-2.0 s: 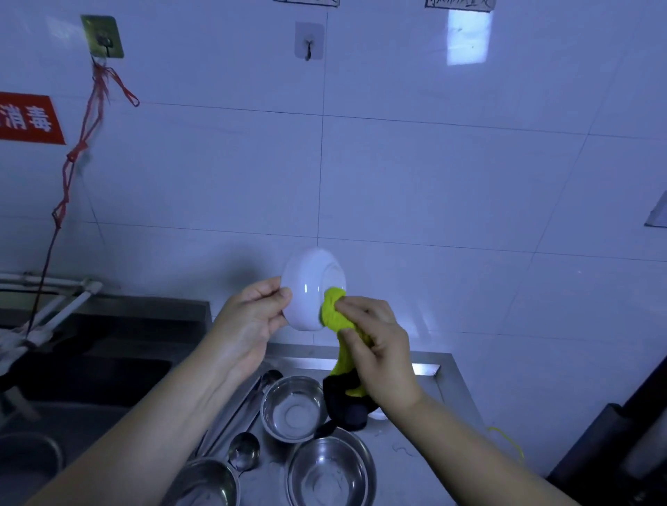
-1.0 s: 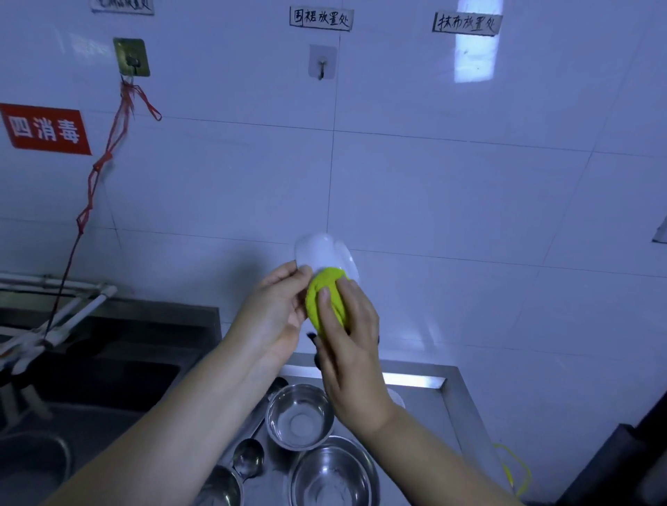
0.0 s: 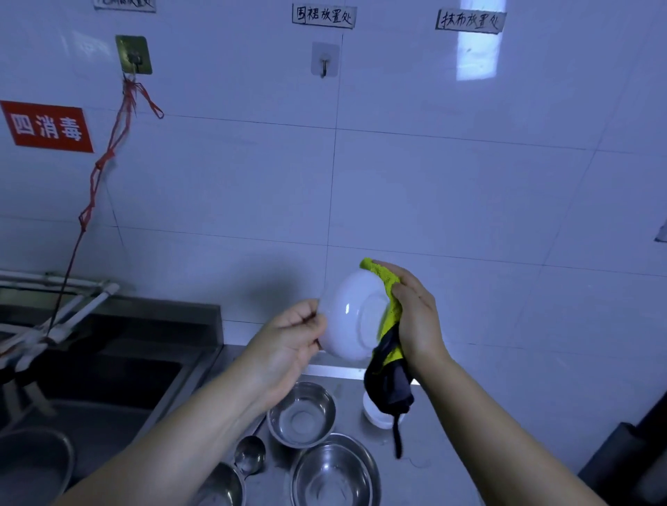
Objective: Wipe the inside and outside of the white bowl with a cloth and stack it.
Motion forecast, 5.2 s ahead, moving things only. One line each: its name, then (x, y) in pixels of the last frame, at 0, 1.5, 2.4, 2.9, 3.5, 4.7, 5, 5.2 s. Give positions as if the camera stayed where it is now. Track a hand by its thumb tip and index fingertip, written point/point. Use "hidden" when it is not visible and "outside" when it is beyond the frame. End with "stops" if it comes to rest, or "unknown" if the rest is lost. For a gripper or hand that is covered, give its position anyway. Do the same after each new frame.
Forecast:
white ceramic bowl: (353, 315) (346, 325) (344, 348) (387, 385) (463, 457) (460, 470) stops
white ceramic bowl: (379, 412) (379, 412) (379, 412) (379, 412) (379, 412) (385, 424) (388, 410) (372, 382)
yellow and black cloth: (388, 342) (365, 386) (359, 384) (512, 429) (540, 491) (472, 449) (438, 422) (408, 407)
left hand: (336, 322)/(340, 311) (334, 372)/(327, 365) (319, 349)/(311, 367) (341, 418)/(358, 413) outside/(442, 497) (377, 438)/(365, 433) (366, 421)/(371, 401) (343, 397)/(352, 365)
right hand: (391, 293)/(369, 269) (356, 378)/(350, 356) (371, 390)/(356, 379) (509, 426)/(504, 395) (532, 486)/(529, 458) (469, 449)/(463, 426) (429, 416)/(435, 391) (399, 388)/(408, 374)

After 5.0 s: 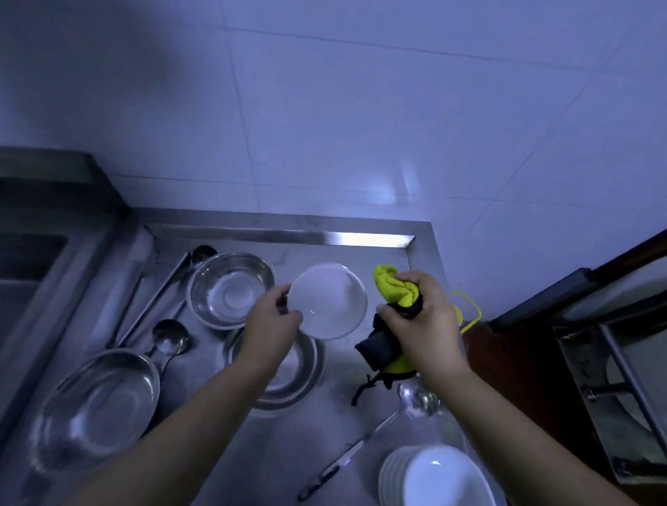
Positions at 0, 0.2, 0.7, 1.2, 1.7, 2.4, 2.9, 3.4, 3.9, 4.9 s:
white ceramic bowl: (327, 302) (295, 282) (63, 285) outside (72, 293) outside (20, 119) (52, 130) (68, 158) (100, 239)
yellow and black cloth: (392, 319) (343, 321) (124, 351) outside (1, 175) outside outside (30, 200) (44, 197) (86, 264)
left hand: (295, 316)/(304, 291) (234, 310)/(249, 260) outside unknown
right hand: (381, 310)/(394, 281) (333, 290)/(347, 273) (102, 317)/(135, 289) outside outside unknown

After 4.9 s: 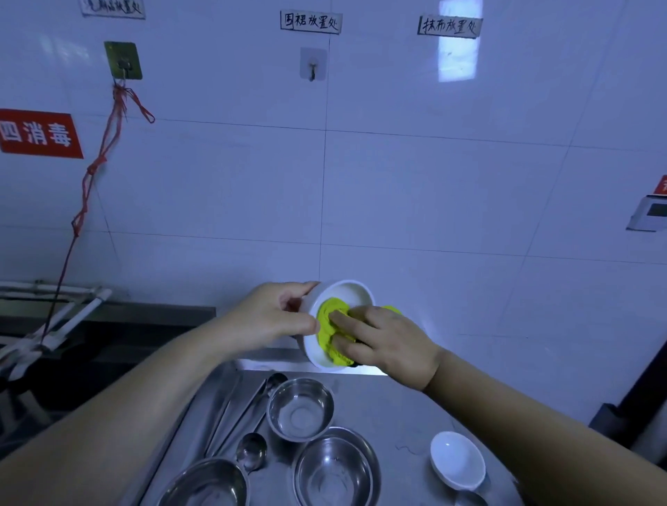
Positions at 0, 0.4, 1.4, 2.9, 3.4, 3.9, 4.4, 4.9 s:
white ceramic bowl: (339, 323) (344, 297) (346, 322) (313, 299) (314, 305) (309, 278) (305, 273) (327, 301)
yellow and black cloth: (339, 330) (338, 326) (346, 333) (339, 330) (350, 322) (330, 290) (331, 289) (360, 344)
left hand: (318, 325)/(339, 295) (329, 310)/(339, 268) (306, 326)/(328, 302) (296, 298)/(305, 294) (295, 302)/(310, 296) (319, 287)/(331, 279) (311, 278)/(312, 277) (299, 300)/(308, 293)
right hand: (349, 332)/(337, 329) (337, 341)/(327, 310) (362, 338)/(353, 341) (352, 342)/(332, 314) (367, 328)/(341, 313) (325, 310)/(324, 267) (327, 313)/(319, 280) (367, 296)/(350, 267)

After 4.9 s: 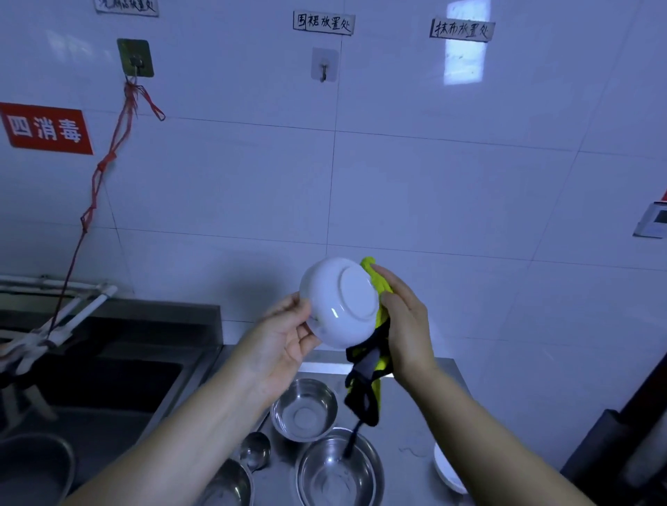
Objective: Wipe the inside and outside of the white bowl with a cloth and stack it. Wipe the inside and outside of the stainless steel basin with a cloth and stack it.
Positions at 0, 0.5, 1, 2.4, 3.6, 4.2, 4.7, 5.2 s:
white ceramic bowl: (340, 303) (332, 345) (341, 328) (384, 351) (465, 448) (461, 450) stops
yellow and black cloth: (372, 345) (380, 360) (371, 381) (400, 381) (551, 473) (468, 413) (357, 412) (350, 436)
left hand: (313, 301)/(322, 294) (324, 383)/(324, 372) (325, 376)/(328, 376) (345, 352)/(346, 368) (456, 469)/(453, 480) (469, 403)/(467, 404) (354, 402)/(363, 397) (278, 411)/(269, 403)
right hand: (379, 298)/(364, 269) (349, 314)/(338, 295) (372, 380)/(360, 368) (419, 391)/(405, 384) (545, 473)/(541, 449) (470, 435)/(465, 397) (362, 410)/(361, 405) (361, 413)/(364, 424)

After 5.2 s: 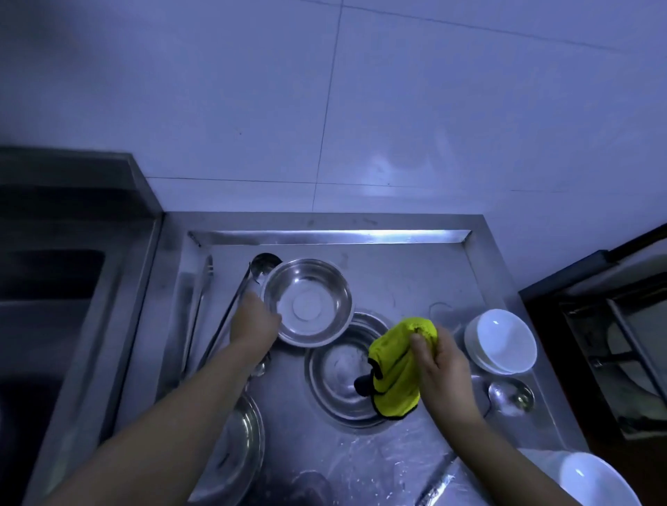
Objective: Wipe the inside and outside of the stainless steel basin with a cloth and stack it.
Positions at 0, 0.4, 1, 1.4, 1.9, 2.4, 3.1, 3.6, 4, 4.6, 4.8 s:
yellow and black cloth: (399, 366) (413, 394) (413, 423) (586, 419) outside hidden outside hidden hidden outside outside
stainless steel basin: (306, 303) (303, 297) (441, 304) outside hidden hidden hidden hidden hidden (640, 202) (662, 224)
left hand: (276, 314)/(260, 301) (265, 301)/(263, 311) (318, 348)/(321, 392) unknown
right hand: (414, 335)/(419, 349) (426, 350)/(434, 377) (426, 342)/(412, 364) (445, 486)/(480, 350) unknown

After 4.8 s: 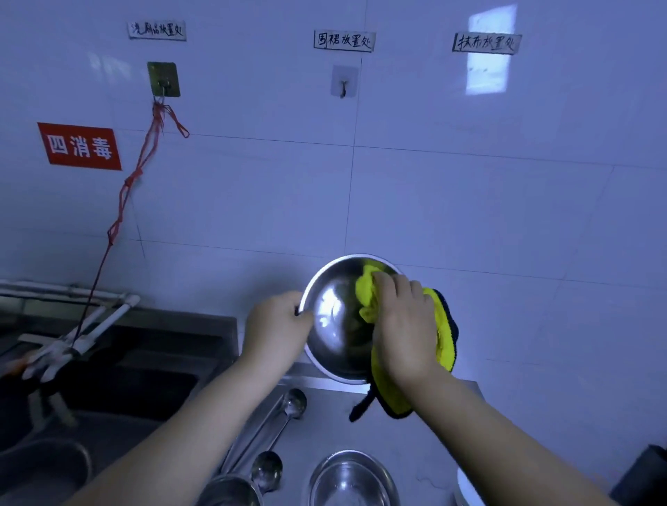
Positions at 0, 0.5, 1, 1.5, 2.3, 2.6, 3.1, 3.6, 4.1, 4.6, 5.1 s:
yellow and black cloth: (410, 336) (404, 335) (379, 369) (414, 335) (415, 351) (426, 360) (419, 359) (409, 350) (429, 373) (423, 358) (402, 371)
stainless steel basin: (356, 318) (352, 320) (352, 328) (358, 355) (368, 330) (369, 353) (381, 337) (382, 298) (388, 342) (352, 347) (355, 362)
left hand: (305, 312)/(302, 322) (295, 310)/(290, 320) (295, 303)/(285, 318) (323, 310)/(323, 317) (325, 286)/(320, 302) (344, 309)/(343, 301) (333, 316)/(321, 325) (320, 297)/(312, 314) (324, 358)/(330, 364) (327, 347)/(309, 363) (350, 355)/(355, 342)
right hand: (390, 318)/(378, 289) (383, 364)/(371, 355) (357, 378)/(333, 370) (370, 307)/(353, 285) (398, 302)/(397, 271) (401, 320)/(392, 296) (421, 305)/(424, 284) (427, 294)/(447, 273) (427, 321)/(426, 303) (396, 301)/(417, 293) (365, 301)/(352, 288)

